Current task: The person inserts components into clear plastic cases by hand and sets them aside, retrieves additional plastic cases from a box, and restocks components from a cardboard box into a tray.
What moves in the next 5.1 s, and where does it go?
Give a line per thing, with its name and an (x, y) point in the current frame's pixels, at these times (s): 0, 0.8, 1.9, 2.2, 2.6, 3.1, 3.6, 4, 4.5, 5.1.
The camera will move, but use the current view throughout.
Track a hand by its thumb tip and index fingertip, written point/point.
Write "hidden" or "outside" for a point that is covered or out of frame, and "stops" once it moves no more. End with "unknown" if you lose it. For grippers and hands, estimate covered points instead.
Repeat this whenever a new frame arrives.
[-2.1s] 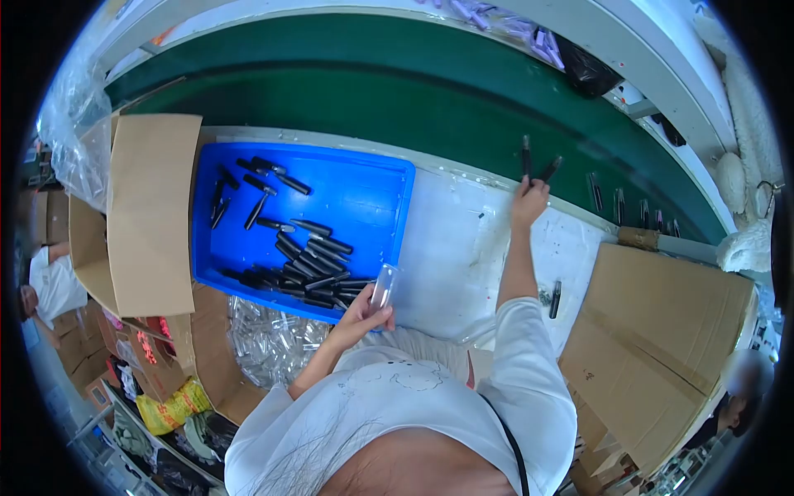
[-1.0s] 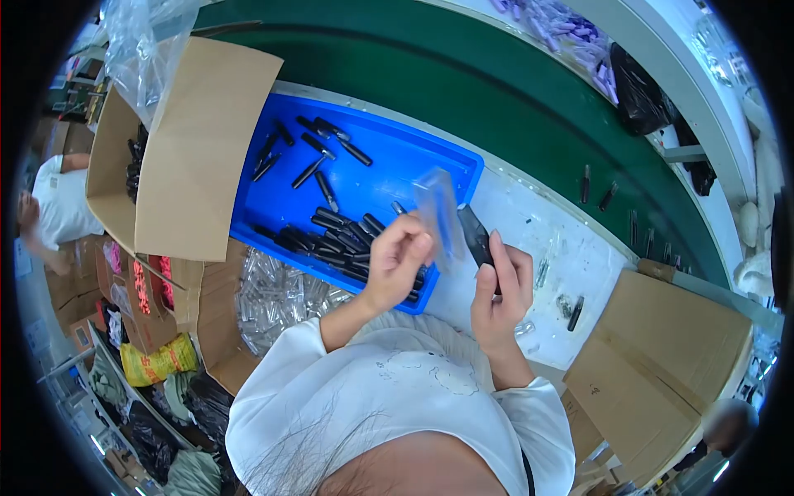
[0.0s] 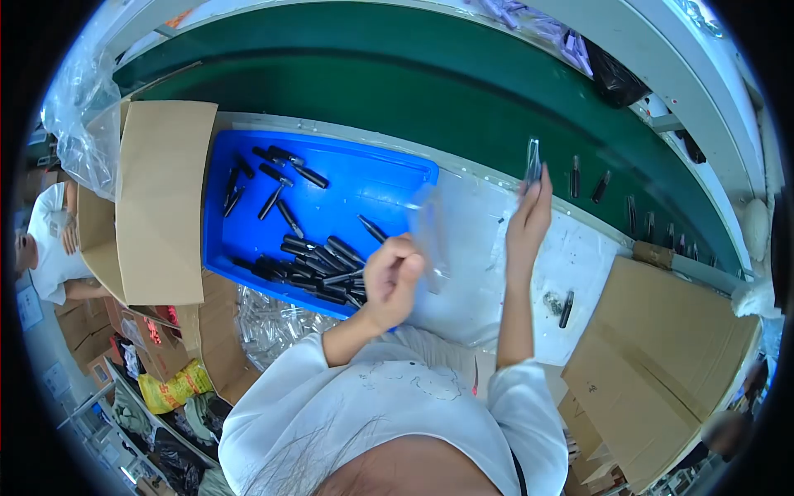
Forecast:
black cosmetic pen: (533, 167) (617, 209) stops
black cosmetic pen: hidden (370, 237) (420, 303) (430, 290) (447, 282) (456, 282) (574, 183) (582, 196) stops
black cosmetic pen: hidden hidden hidden hidden hidden hidden hidden (335, 257) (394, 295) (429, 282)
stack of clear plastic cases: (429, 239) (353, 290) (397, 302) (410, 298) (428, 288) (441, 285) (300, 253) (289, 278) (326, 279) (413, 269)
left hand: (418, 257)/(417, 263) (346, 300)/(349, 306) (401, 337)/(404, 336) (408, 322)/(410, 325) (426, 312)/(424, 314) (434, 308)/(430, 313) (290, 264)/(298, 274) (281, 288)/(290, 295) (317, 297)/(323, 298) (414, 298)/(411, 295)
right hand: (537, 186)/(541, 168) (367, 248)/(374, 241) (416, 326)/(416, 303) (426, 325)/(432, 292) (450, 312)/(460, 283) (449, 312)/(467, 274) (565, 188)/(577, 175) (338, 295)/(339, 281) (397, 309)/(420, 296) (415, 310)/(439, 253)

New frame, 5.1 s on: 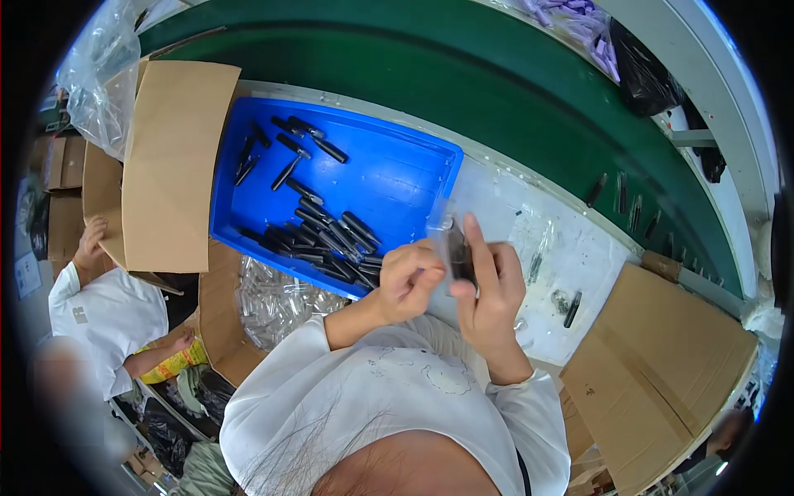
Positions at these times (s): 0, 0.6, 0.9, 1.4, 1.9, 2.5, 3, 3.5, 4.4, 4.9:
black cosmetic pen: (460, 254) (512, 218) (573, 146) (598, 198) stops
black cosmetic pen: hidden hidden hidden hidden (371, 243) (399, 335) (521, 260) (572, 152) (561, 202) (561, 202)
black cosmetic pen: hidden hidden hidden hidden hidden hidden hidden hidden (355, 225) (397, 292)
stack of clear plastic cases: (444, 239) (489, 218) (446, 202) (326, 225) (314, 258) (404, 288) (515, 251) hidden hidden hidden
stack of clear plastic cases: (509, 327) (509, 327) (509, 327) (509, 327) (509, 327) (509, 327) (509, 327) (506, 317) (369, 316) (333, 288)
left hand: (444, 270)/(440, 268) (479, 247)/(477, 253) (434, 219)/(435, 226) (313, 235)/(322, 248) (304, 267)/(312, 278) (399, 308)/(404, 307) (492, 268)/(499, 275) (492, 328)/(502, 315) (375, 323)/(377, 312) (312, 275)/(319, 276)
right hand: (445, 282)/(472, 225) (494, 250)/(515, 206) (564, 155)/(575, 144) (415, 195)/(419, 188) (364, 232)/(370, 226) (411, 347)/(422, 291) (510, 276)/(527, 250) (561, 159)/(578, 150) (357, 234)/(366, 226) (391, 314)/(390, 283)

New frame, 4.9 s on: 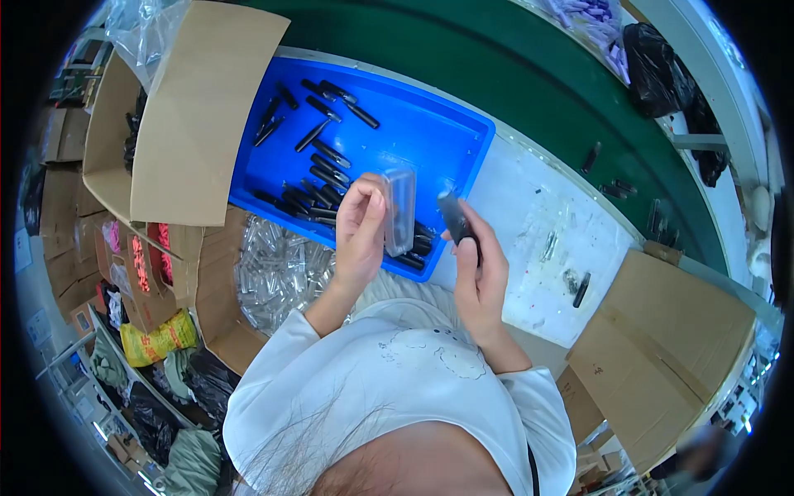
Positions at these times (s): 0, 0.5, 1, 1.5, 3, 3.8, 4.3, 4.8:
black cosmetic pen: (458, 224) (424, 270) (509, 235) (508, 249) (628, 173) stops
black cosmetic pen: hidden hidden hidden hidden hidden (481, 203) (494, 223) (538, 174)
stack of clear plastic cases: (398, 211) (405, 258) (509, 215) (498, 240) (365, 198) (457, 213) (463, 217) (494, 200)
left hand: (375, 196)/(381, 200) (442, 242)/(457, 238) (448, 231)/(462, 214) (492, 244)/(490, 236) (334, 179)/(340, 187) (438, 207)/(440, 207) (448, 212)/(454, 209) (485, 172)/(488, 173)
right hand: (462, 238)/(462, 206) (451, 274)/(421, 269) (512, 248)/(519, 215) (512, 270)/(519, 230) (393, 225)/(401, 210) (474, 244)/(488, 220) (456, 254)/(477, 221) (533, 200)/(521, 181)

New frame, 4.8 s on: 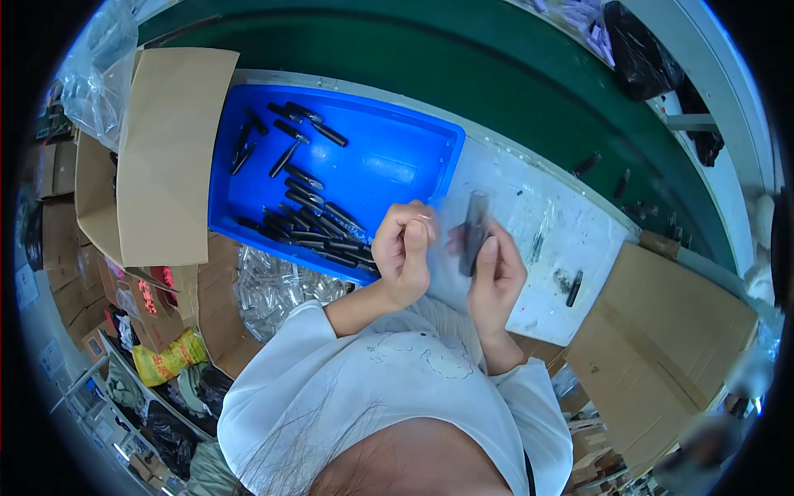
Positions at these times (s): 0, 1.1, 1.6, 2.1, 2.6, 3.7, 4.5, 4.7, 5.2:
black cosmetic pen: (473, 233) (517, 218) (517, 218) (517, 218) (517, 218) hidden hidden hidden hidden
black cosmetic pen: hidden (333, 224) (455, 303) (409, 312) (396, 286) (595, 154) hidden hidden hidden
stack of clear plastic cases: (440, 248) (339, 305) (373, 290) (379, 288) (390, 275) hidden hidden hidden hidden
left hand: (422, 227)/(428, 225) (321, 291)/(328, 296) (349, 267)/(359, 274) (350, 267)/(365, 271) (365, 264)/(382, 262) (365, 293)/(360, 283) (339, 386)/(341, 382) (321, 398)/(323, 392) (339, 402)/(334, 403)
right hand: (486, 241)/(476, 216) (332, 232)/(344, 225) (421, 291)/(431, 281) (390, 309)/(401, 290) (380, 343)/(394, 290) (587, 157)/(594, 169) (429, 274)/(433, 240) (314, 340)/(304, 310) (382, 360)/(378, 357)

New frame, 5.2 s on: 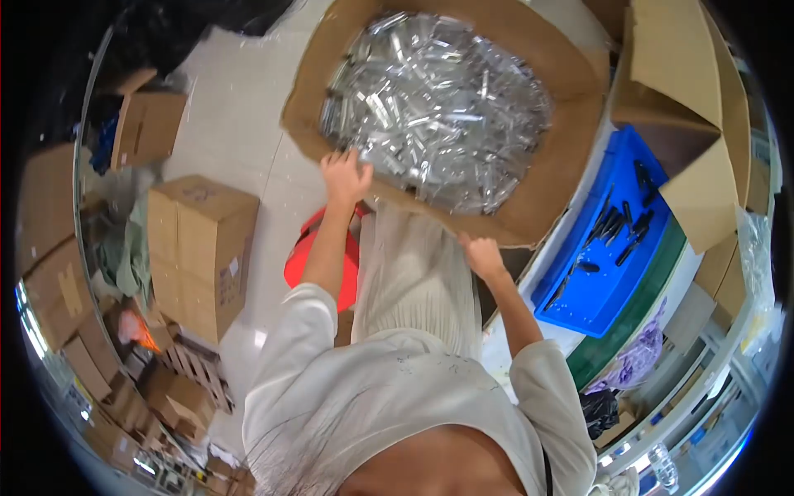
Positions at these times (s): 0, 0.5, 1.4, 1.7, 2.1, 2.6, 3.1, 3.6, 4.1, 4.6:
clear plastic case: hidden (379, 194) (379, 194) (379, 194) (380, 196) (319, 277) (496, 263) (539, 155) hidden hidden
bunch of clear plastic cases: hidden hidden hidden hidden hidden hidden hidden hidden (462, 134) (492, 123)
left hand: (366, 164)/(357, 152) (366, 174)/(358, 163) (310, 296)/(299, 283) (314, 291)/(303, 281) (312, 287)/(301, 276) (306, 317)/(302, 308) (351, 174)/(354, 159) (386, 95)/(353, 86) (462, 109)/(446, 106) (505, 90)/(498, 91)
right hand: (471, 253)/(467, 243) (458, 252)/(459, 252) (374, 235)/(373, 227) (383, 202)/(380, 195) (379, 201)/(378, 197) (320, 283)/(319, 270) (500, 244)/(506, 240) (540, 141)/(537, 148) (487, 129)/(490, 131) (518, 112)/(511, 104)

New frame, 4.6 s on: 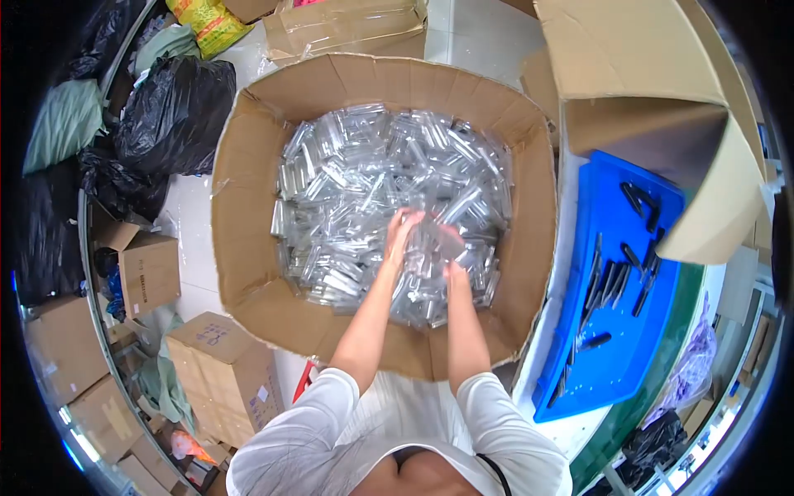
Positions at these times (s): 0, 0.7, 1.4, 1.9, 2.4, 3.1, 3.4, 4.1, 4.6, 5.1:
bunch of clear plastic cases: (428, 246) (533, 316) (580, 458) (588, 418) (577, 428) stops
black pen with pink tip: hidden (687, 264) (687, 264) (687, 264) (687, 264) (687, 264) (687, 264) (685, 277) (646, 424) (603, 458)
left hand: (418, 214)/(415, 213) (570, 346)/(562, 318) (613, 466)/(608, 459) (612, 431)/(619, 417) (626, 419)/(631, 412) unknown
right hand: (445, 231)/(437, 220) (580, 350)/(561, 303) (590, 469)/(595, 455) (604, 439)/(598, 432) (530, 476)/(536, 478) (613, 451)/(613, 450) (664, 413)/(667, 411) (682, 278)/(686, 282) (650, 419)/(645, 421) (607, 452)/(601, 454)

